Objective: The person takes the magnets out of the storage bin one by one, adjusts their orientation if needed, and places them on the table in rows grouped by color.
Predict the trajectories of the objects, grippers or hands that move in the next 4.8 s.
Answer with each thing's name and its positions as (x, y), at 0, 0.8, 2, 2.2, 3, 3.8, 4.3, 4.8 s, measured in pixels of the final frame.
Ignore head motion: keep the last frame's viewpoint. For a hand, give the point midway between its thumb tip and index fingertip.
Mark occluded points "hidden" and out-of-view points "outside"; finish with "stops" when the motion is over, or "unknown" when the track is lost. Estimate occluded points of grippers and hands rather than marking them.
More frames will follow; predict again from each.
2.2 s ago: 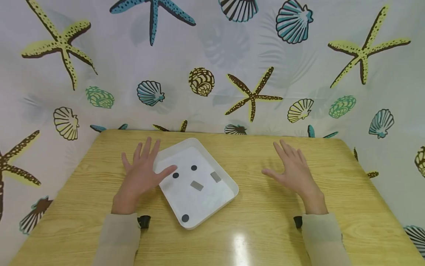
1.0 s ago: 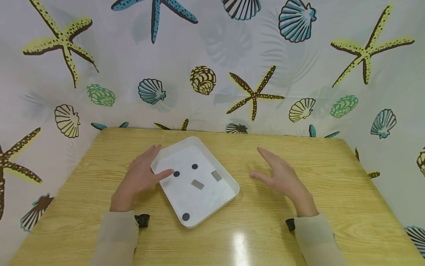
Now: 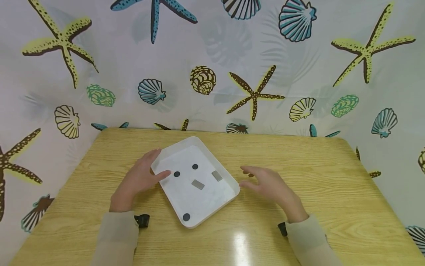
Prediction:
silver rectangular magnet: (198, 185) (198, 185) (198, 185) (198, 185) (197, 187) (202, 185) (206, 184) (208, 183)
left hand: (159, 158) (159, 158) (154, 158) (154, 158) (153, 158) (152, 159) (152, 161) (153, 164)
right hand: (226, 171) (224, 176) (222, 179) (221, 178) (222, 176) (225, 170) (226, 163) (225, 161)

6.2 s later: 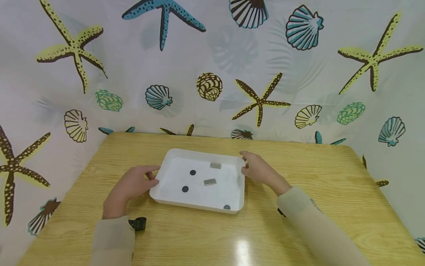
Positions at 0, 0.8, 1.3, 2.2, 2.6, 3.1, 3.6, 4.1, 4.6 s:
right hand: (227, 157) (227, 164) (227, 164) (224, 162) (222, 163) (217, 165) (210, 165) (201, 169) (196, 173)

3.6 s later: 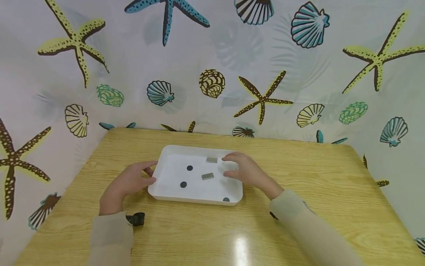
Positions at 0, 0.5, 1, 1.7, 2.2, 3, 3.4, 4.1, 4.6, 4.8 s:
silver rectangular magnet: (208, 176) (208, 176) (208, 176) (206, 177) (206, 179) (207, 178) (207, 177) (210, 172) (211, 168) (212, 166)
right hand: (211, 163) (202, 166) (197, 170) (195, 175) (196, 176) (197, 175) (198, 174) (200, 170) (202, 166) (202, 164)

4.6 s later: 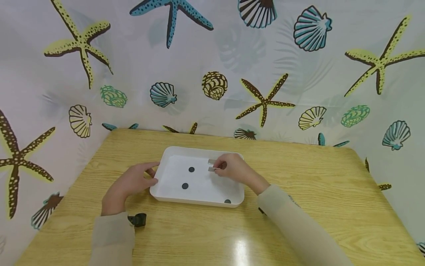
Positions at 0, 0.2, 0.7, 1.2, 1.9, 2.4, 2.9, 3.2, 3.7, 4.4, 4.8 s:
silver rectangular magnet: (212, 169) (214, 168) (217, 162) (224, 158) (242, 160) (253, 162) (258, 167) (258, 171) stops
right hand: (204, 167) (204, 166) (206, 161) (215, 157) (230, 158) (241, 160) (245, 164) (245, 166) stops

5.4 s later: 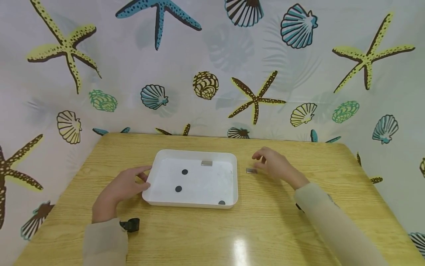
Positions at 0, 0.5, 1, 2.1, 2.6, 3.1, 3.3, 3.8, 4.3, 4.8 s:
silver rectangular magnet: (207, 163) (207, 163) (207, 163) (207, 163) (206, 164) (204, 169) (204, 171) (203, 175) stops
right hand: (238, 159) (231, 152) (218, 150) (198, 161) (194, 163) unknown

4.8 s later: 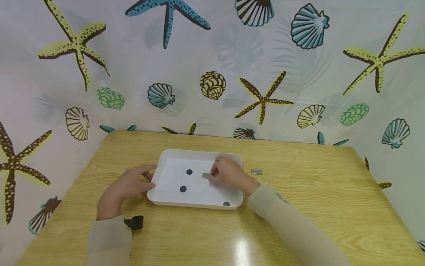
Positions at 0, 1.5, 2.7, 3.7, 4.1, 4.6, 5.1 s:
silver rectangular magnet: (207, 176) (223, 160) (255, 154) (280, 159) (283, 163) (284, 170) (283, 173)
right hand: (201, 173) (217, 158) (244, 153) (266, 157) (270, 162) (270, 168) (268, 170)

